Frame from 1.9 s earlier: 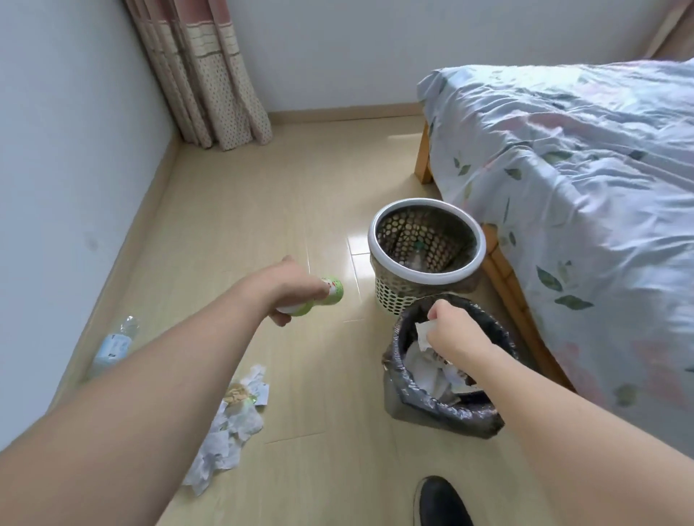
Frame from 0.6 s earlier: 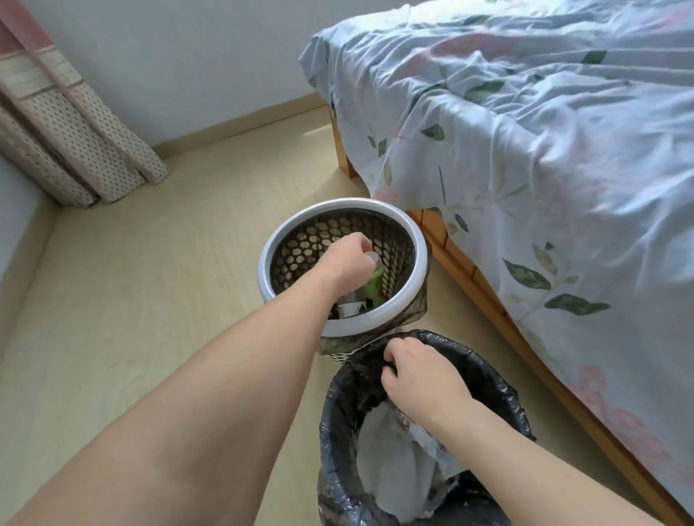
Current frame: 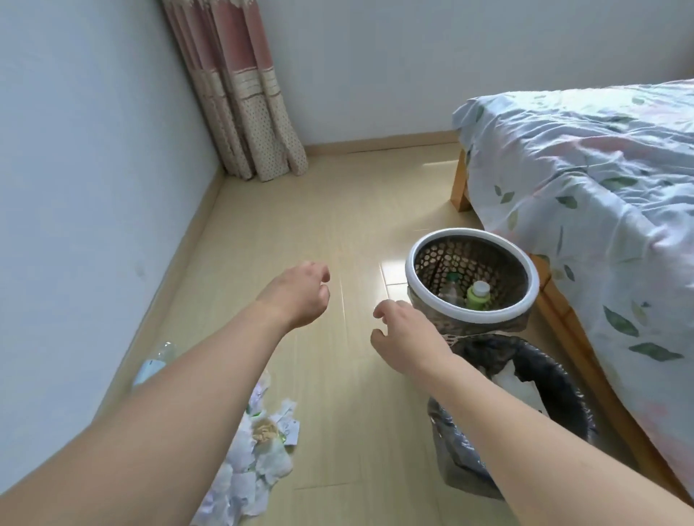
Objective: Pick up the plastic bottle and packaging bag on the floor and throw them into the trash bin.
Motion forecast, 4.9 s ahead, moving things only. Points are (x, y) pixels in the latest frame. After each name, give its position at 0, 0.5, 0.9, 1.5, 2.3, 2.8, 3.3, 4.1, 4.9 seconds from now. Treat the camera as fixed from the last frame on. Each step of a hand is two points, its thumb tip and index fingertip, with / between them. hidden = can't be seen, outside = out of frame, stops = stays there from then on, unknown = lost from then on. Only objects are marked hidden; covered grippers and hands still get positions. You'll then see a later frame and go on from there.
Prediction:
small white crumpled tissue: hidden hidden hidden (223, 444) (269, 378) (334, 340) (497, 379) hidden hidden
tan crumpled paper: (266, 433) (266, 433) (266, 433) (258, 430) (313, 393) (379, 351) (522, 402) (519, 426) (519, 426)
crumpled lavender paper: hidden hidden hidden hidden (313, 432) (313, 432) (313, 432) (313, 432) (304, 415)
left hand: (320, 281)/(325, 274) (197, 416)/(203, 408) (228, 461)/(223, 447) (225, 436)/(225, 439) (256, 378)/(257, 384) (329, 334)/(328, 339) (478, 372)/(492, 375) (282, 416)/(288, 409) (300, 423)/(296, 424)
right hand: (378, 325)/(375, 308) (264, 408)/(264, 395) (267, 432)/(275, 424) (269, 429)/(269, 430) (322, 375)/(311, 377) (406, 318)/(398, 320) (531, 343)/(526, 343) (337, 397)/(329, 390) (336, 411)/(339, 417)

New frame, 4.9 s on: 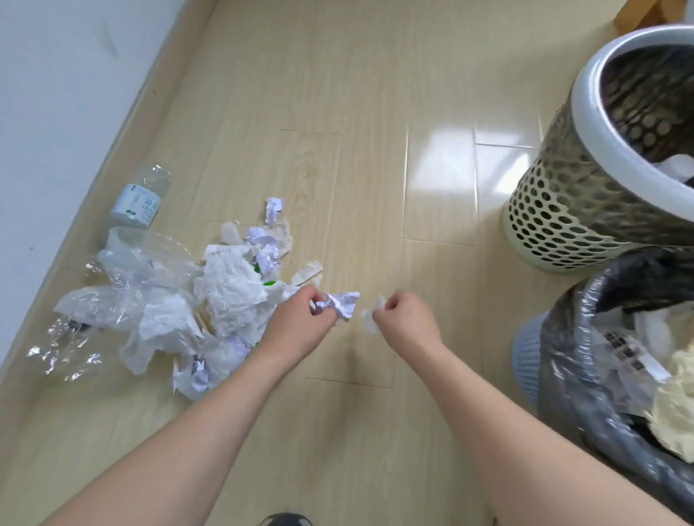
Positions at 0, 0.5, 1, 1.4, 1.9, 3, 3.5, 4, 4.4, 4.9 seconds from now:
crumpled lavender paper: (339, 304) outside (693, 371) hidden hidden hidden hidden hidden hidden hidden
thin white paper scrap: (373, 316) outside hidden hidden hidden hidden hidden hidden hidden hidden
small lavender paper scrap: hidden (392, 310) (392, 310) (345, 299) (368, 303) hidden hidden hidden hidden hidden
white paper receipt: (311, 307) (311, 307) (311, 307) (311, 307) (279, 295) hidden (630, 337) (630, 337) (630, 337) hidden
small white paper strip: (307, 273) (307, 273) (307, 273) (307, 273) (307, 273) (307, 273) (313, 264) (374, 260) outside hidden
tiny translucent scrap: hidden hidden hidden hidden hidden (453, 313) (369, 303) (427, 278) outside hidden
left hand: (332, 312)/(325, 312) outside/(679, 252) (424, 246)/(436, 249) (292, 320)/(296, 305) (295, 330)/(307, 327) (475, 265)/(480, 275) (311, 286)/(316, 271) (365, 272)/(385, 268) (669, 293)/outside (559, 244)/(594, 246)
right hand: (385, 307)/(388, 316) outside (667, 212)/(623, 212) (358, 308)/(353, 284) (388, 316)/(383, 320) (631, 224)/(602, 210) (385, 304)/(383, 288) (449, 274)/(442, 279) outside outside/(675, 257)

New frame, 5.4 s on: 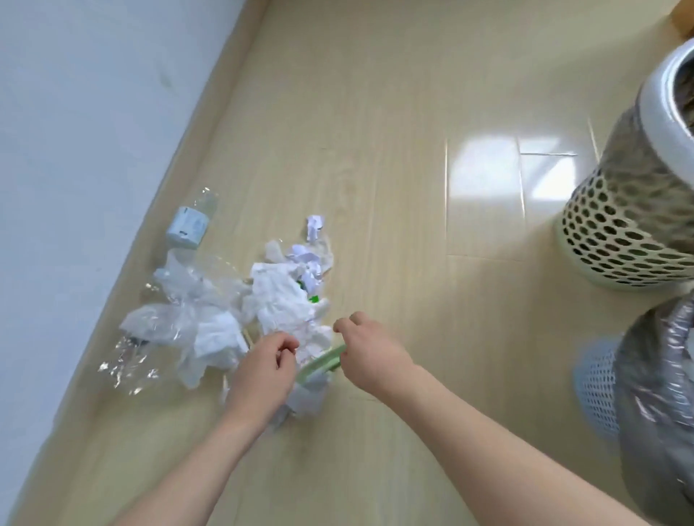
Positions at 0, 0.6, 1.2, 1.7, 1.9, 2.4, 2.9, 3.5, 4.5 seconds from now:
long green wrapper: (322, 363) (336, 366) (328, 324) (385, 284) (513, 278) outside outside outside outside
white paper piece: hidden (301, 406) (266, 312) (226, 246) (385, 205) outside outside outside hidden
left hand: (286, 351)/(302, 349) (273, 425)/(288, 397) (258, 319)/(261, 336) (236, 260)/(220, 280) (365, 210)/(392, 211) outside outside (330, 291)/(342, 304) (253, 378)/(253, 379)
right hand: (352, 349)/(341, 329) (362, 362)/(358, 363) (360, 340)/(354, 340) (444, 322)/(426, 316) (625, 345)/(575, 325) outside outside (476, 343)/(464, 325) (302, 355)/(310, 359)

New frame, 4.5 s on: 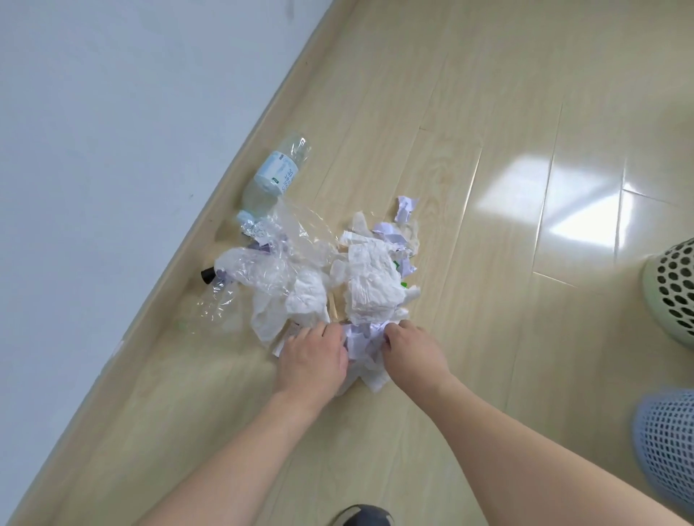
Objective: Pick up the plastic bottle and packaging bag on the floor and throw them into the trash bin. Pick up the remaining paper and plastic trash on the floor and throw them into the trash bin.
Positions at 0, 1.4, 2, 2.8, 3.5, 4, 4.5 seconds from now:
white wrinkled tissue: (325, 338) outside hidden hidden hidden hidden hidden
lavender paper piece: (375, 334) outside hidden hidden hidden hidden hidden
clear water bottle with blue label: (274, 175) (274, 175) (274, 175) (274, 175) (271, 180) (306, 182) (472, 157)
small purple bottle with black cap: (219, 275) (219, 275) (219, 275) (219, 275) (266, 258) (266, 256) (229, 252)
left hand: (339, 345)/(338, 347) outside outside (146, 292)/(152, 295) (241, 271)/(233, 246) (236, 269)/(233, 244) (201, 283)/(200, 275)
right hand: (386, 335)/(390, 340) outside outside (319, 259)/(314, 237) (288, 178)/(255, 154) (295, 193)/(283, 161) (435, 152)/(469, 106)

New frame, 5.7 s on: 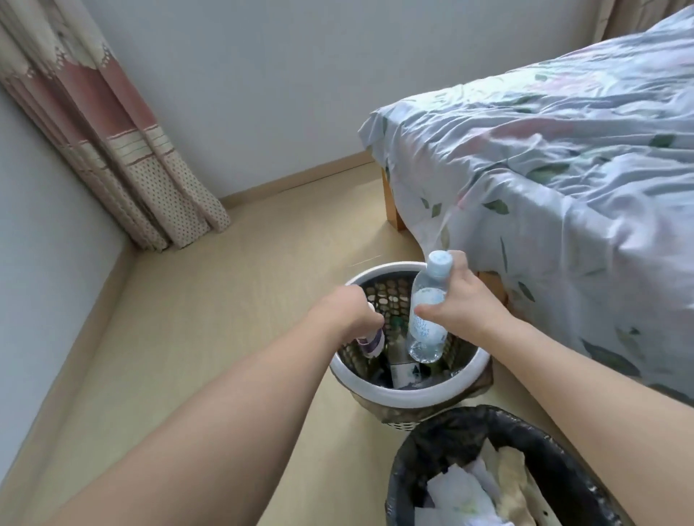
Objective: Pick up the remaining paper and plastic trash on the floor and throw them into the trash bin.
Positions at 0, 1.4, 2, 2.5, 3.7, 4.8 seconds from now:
small purple bottle with black cap: (371, 339) hidden hidden hidden hidden (394, 367)
clear plastic bag: outside outside outside outside outside (462, 504)
left hand: (374, 318)/(362, 323) outside outside outside outside outside
right hand: (416, 303)/(435, 259) outside outside outside outside outside

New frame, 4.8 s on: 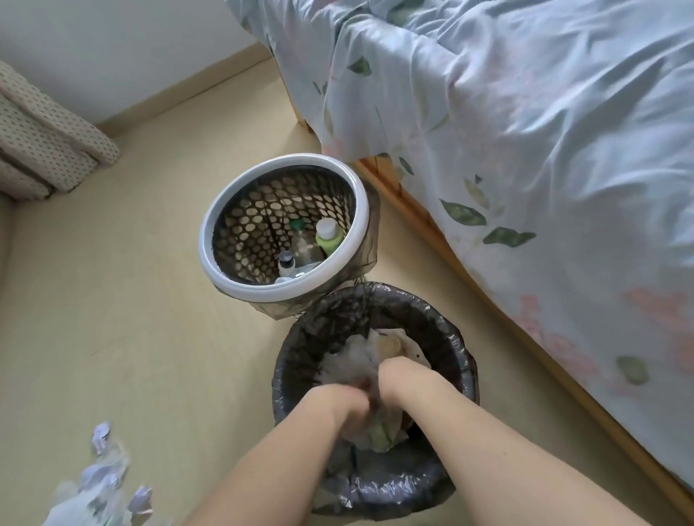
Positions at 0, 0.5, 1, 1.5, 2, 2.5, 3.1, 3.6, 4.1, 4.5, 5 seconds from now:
small white printed sachet: outside outside outside outside outside outside outside outside (317, 409) (375, 378) hidden
shiny transparent plastic wrapper: hidden hidden hidden outside outside outside outside outside (360, 412) (387, 410) (387, 408)
left hand: (360, 416)/(356, 408) (345, 408)/(361, 390) outside outside outside outside outside outside (286, 424)/(275, 443) (350, 395)/(351, 396) (355, 403)/(361, 382)
right hand: (389, 401)/(390, 389) (387, 392)/(388, 377) (59, 459)/(78, 418) outside outside outside outside outside (397, 417)/(368, 403) (397, 368)/(384, 360) (392, 374)/(392, 374)

